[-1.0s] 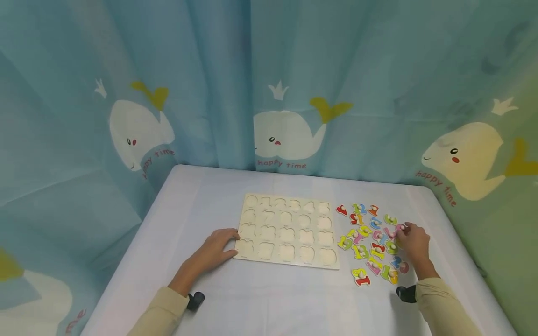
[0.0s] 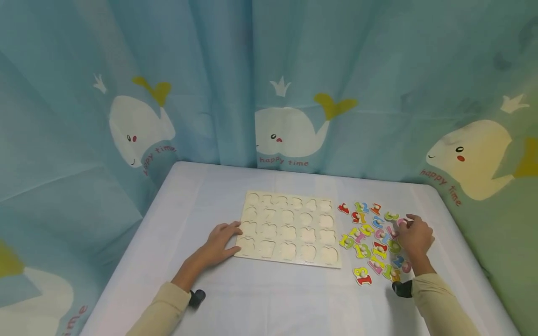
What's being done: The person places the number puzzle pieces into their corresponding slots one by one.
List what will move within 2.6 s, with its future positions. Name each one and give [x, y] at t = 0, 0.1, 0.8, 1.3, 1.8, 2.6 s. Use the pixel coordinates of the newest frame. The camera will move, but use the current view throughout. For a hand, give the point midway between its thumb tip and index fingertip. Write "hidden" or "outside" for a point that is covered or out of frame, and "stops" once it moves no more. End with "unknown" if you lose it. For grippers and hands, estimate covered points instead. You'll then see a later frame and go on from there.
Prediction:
pink number 0 piece: [402, 223] [400, 220] [348, 206] [304, 207] [268, 204] [251, 198]
right hand: [407, 221] [403, 217] [349, 202] [305, 202] [268, 198] [252, 196]

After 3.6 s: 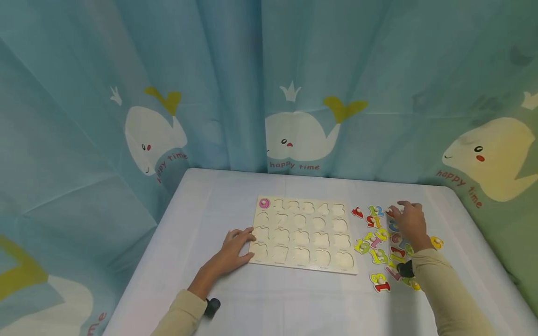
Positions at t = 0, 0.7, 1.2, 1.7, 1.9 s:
orange-red number 1 piece: hidden [390, 211] [391, 210] [390, 205] [371, 203]

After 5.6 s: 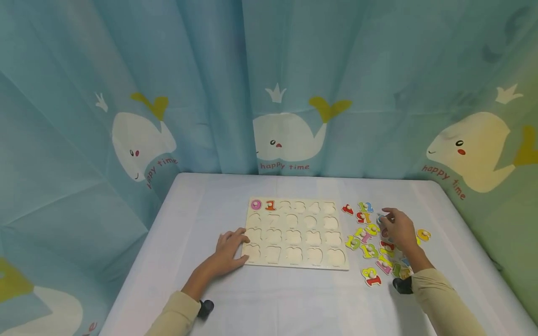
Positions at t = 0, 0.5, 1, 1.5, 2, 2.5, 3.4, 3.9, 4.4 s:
blue number 2 piece: [382, 221] [356, 213] [313, 208] [294, 205] [284, 204] stops
right hand: [383, 215] [355, 207] [311, 206] [291, 202] [283, 201] [282, 201] [343, 198] [392, 210] [394, 221]

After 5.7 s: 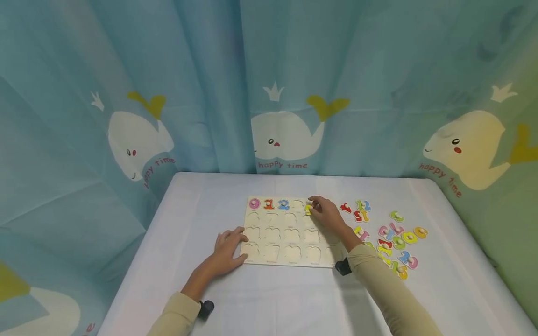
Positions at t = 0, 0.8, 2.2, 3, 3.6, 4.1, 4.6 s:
red number 4 piece: [346, 207] [346, 207] hidden [339, 202] [300, 204] [317, 205] [345, 208]
yellow number 5 piece: [309, 209] [296, 205] [341, 207] [346, 214] [349, 220] stops
right hand: [310, 205] [297, 200] [341, 205] [336, 197] [298, 201] [317, 201] [360, 199]

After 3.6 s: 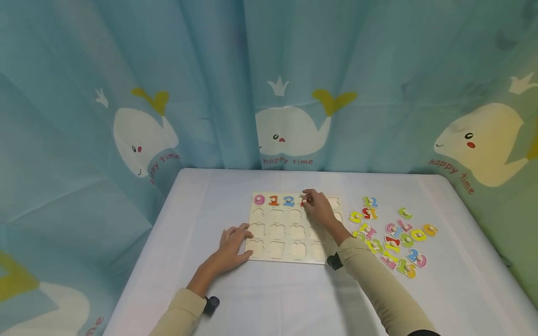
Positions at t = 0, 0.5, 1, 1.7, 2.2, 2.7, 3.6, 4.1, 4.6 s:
green number 3 piece: [405, 213] [405, 213] [405, 213] [401, 209] [317, 203] [303, 201] stops
red number 4 piece: [305, 201] [323, 202] [351, 205] [351, 205] [351, 205] [351, 205] [351, 205] [347, 202] [338, 202]
right hand: [303, 197] [322, 197] [367, 196] [405, 209] [320, 201] [304, 199] [315, 197] [345, 201] unknown

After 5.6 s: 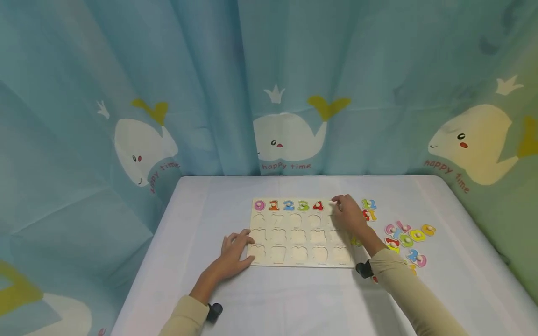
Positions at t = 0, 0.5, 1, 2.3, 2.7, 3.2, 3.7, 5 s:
yellow number 5 piece: hidden [348, 210] [331, 205] stops
orange number 6 piece: [428, 230] [428, 230] [428, 230] hidden [428, 230] [397, 210] [259, 220] [259, 220]
right hand: [333, 205] [349, 209] [331, 202] [419, 233] [432, 227] [385, 204] [261, 214] [403, 220]

